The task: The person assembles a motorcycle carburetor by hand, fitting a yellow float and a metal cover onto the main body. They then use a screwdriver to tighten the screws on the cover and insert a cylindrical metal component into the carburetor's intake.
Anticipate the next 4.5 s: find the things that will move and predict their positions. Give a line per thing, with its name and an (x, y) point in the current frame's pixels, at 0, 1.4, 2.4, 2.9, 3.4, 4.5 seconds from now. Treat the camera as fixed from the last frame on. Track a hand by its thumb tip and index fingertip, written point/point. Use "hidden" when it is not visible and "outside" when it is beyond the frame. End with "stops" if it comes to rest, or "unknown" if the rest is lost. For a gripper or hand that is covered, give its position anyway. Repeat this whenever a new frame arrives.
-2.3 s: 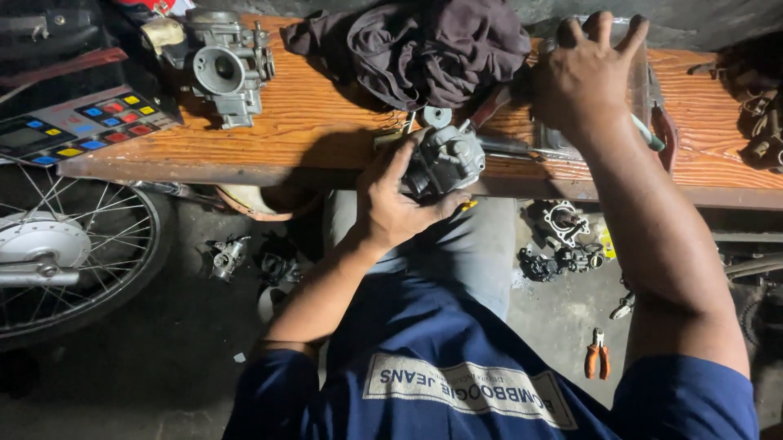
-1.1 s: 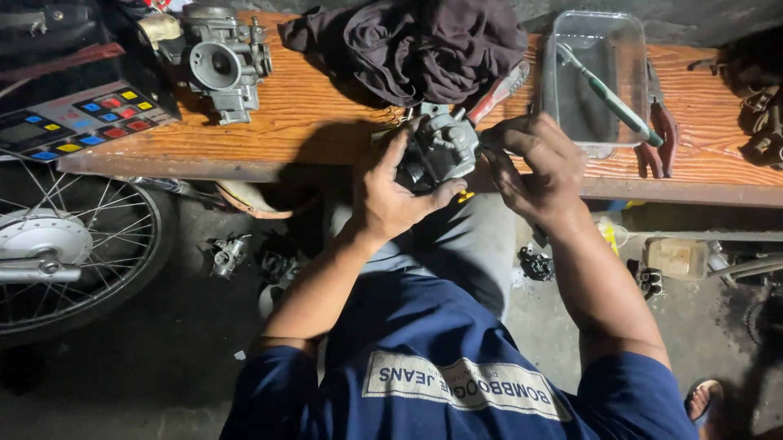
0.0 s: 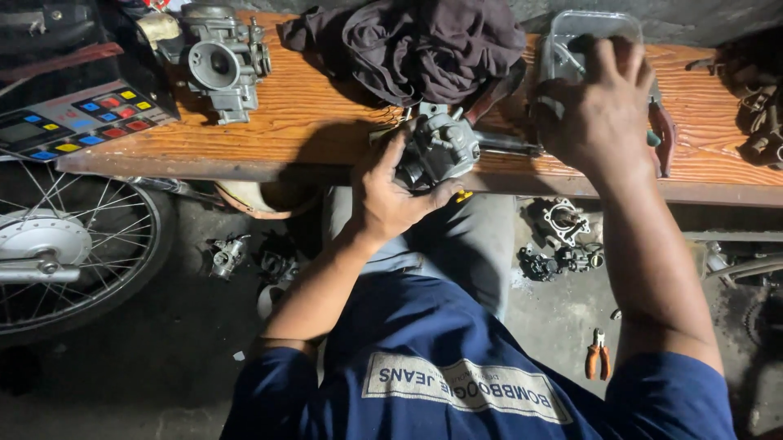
grey metal carburetor with cover: (439, 150) (429, 139) (433, 131) (431, 127) (430, 131) (429, 162)
small metal screw: hidden hidden (494, 139) (479, 142) (472, 142) hidden
left hand: (455, 188)/(410, 128) (447, 173)/(410, 142) (447, 161)/(411, 128) (444, 154)/(409, 120) (448, 159)/(410, 116) (465, 183)/(398, 121)
right hand: (529, 108)/(537, 90) (542, 113)/(543, 103) (500, 127)/(510, 117) (494, 131)/(499, 122) (483, 138)/(491, 129) (424, 133)/(409, 125)

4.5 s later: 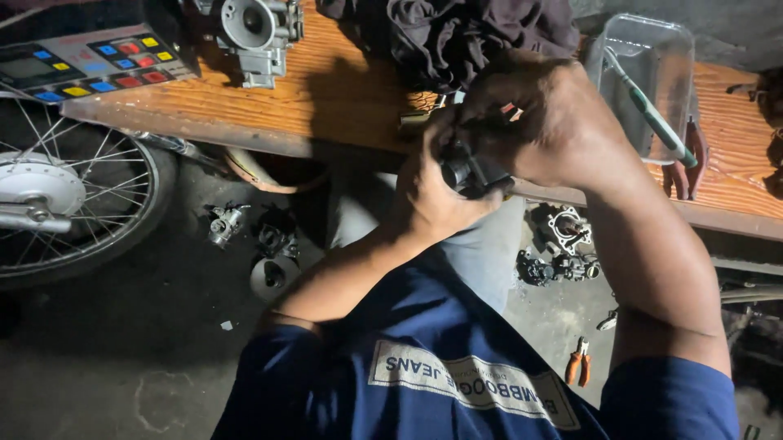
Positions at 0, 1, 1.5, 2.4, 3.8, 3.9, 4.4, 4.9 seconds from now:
grey metal carburetor with cover: (471, 159) (462, 151) (478, 150) (462, 142) (488, 144) stops
red and black screwdriver: (538, 99) (538, 99) (538, 99) (525, 104) (700, 97) (699, 93) (672, 95) (671, 93)
left hand: (505, 187)/(447, 111) (504, 181)/(442, 98) (504, 186)/(455, 112) (479, 176)/(430, 107) (503, 183)/(466, 118) (502, 182)/(473, 121) (501, 182)/(467, 109) (501, 182)/(469, 111)
right hand: (480, 129)/(465, 119) (487, 156)/(459, 133) (584, 118)/(585, 97) (564, 102)/(544, 96) (767, 84)/(730, 62) (757, 82)/(744, 46) (696, 108)/outside (707, 110)/outside

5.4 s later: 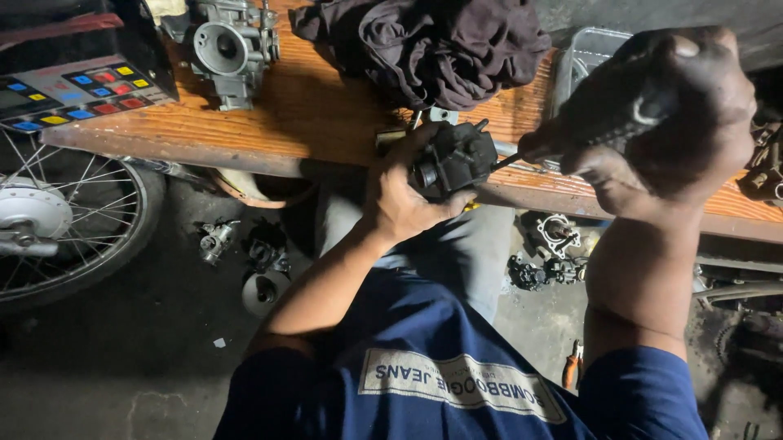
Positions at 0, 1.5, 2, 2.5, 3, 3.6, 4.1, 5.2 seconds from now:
red and black screwdriver: (585, 125) (577, 144) (574, 136) (571, 149) (578, 139) (580, 131) (572, 127) (583, 145)
right hand: (585, 165)/(667, 54) (594, 169)/(662, 56) (613, 156)/(655, 44) (579, 183)/(626, 71) (560, 181)/(614, 86) (568, 160)/(640, 45) (578, 147)/(649, 49) (616, 168)/(684, 60)

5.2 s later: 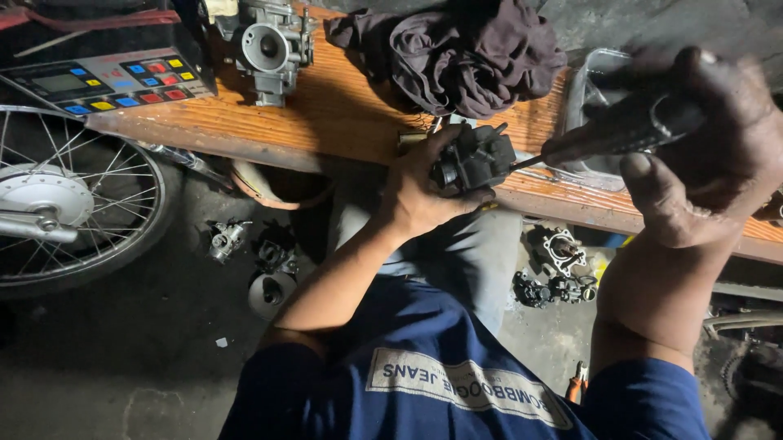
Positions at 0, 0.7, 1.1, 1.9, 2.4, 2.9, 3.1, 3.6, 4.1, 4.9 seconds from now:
right hand: (634, 158)/(698, 58) (607, 167)/(672, 58) (593, 161)/(661, 71) (610, 175)/(664, 63) (615, 166)/(655, 79) (619, 148)/(673, 65) (611, 158)/(661, 72) (593, 148)/(658, 72) (617, 152)/(691, 45) (598, 155)/(658, 79)

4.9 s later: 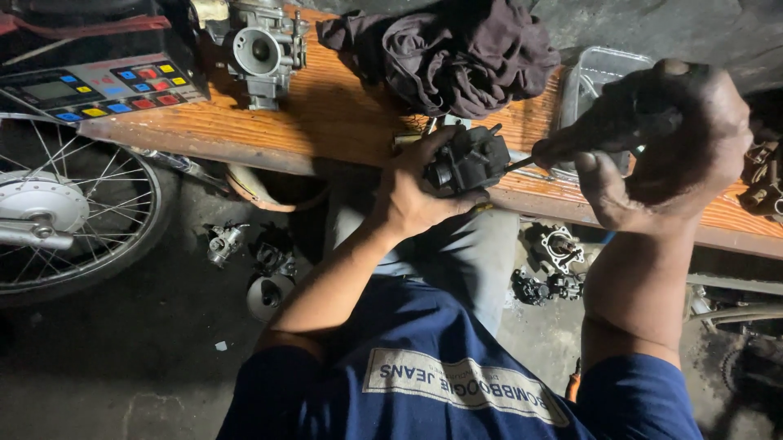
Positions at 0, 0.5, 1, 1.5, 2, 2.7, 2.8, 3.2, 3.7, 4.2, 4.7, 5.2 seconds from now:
grey metal carburetor with cover: (469, 160) (468, 161) (470, 159) (469, 158) (481, 145) (522, 91) (527, 91) (527, 98) stops
red and black screwdriver: (591, 132) (589, 132) (591, 135) (593, 128) (612, 113) (665, 64) (668, 62) (660, 53) (675, 34) (592, 11) (581, 12) (574, 13)
left hand: (482, 199)/(452, 129) (481, 200)/(453, 128) (481, 199)/(455, 129) (482, 201)/(454, 126) (492, 184)/(477, 113) (535, 126)/(514, 61) (541, 125)/(519, 59) (539, 132)/(511, 71) (535, 133)/(504, 68) (532, 137)/(508, 76) stops
right hand: (590, 154)/(649, 77) (597, 149)/(678, 55) (601, 151)/(667, 76) (596, 149)/(671, 69) (619, 124)/(710, 34) (672, 68)/(765, 24) (667, 66)/(761, 15) (664, 54)/outside (731, 38)/(763, 16) (617, 5)/outside (571, 24)/outside outside

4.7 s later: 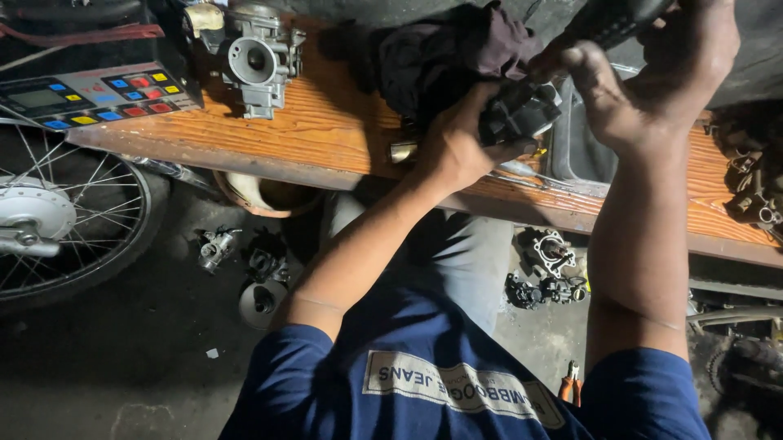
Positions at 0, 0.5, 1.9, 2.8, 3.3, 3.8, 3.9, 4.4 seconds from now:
red and black screwdriver: (581, 33) (574, 33) (566, 27) (583, 20) (586, 22) (584, 17) (585, 15) (573, 20)
right hand: (571, 45)/(645, 9) (609, 15)/(652, 19) (599, 14)/outside (564, 16)/(634, 6) (558, 19)/outside (566, 12)/outside (574, 21)/outside (552, 37)/(617, 2)

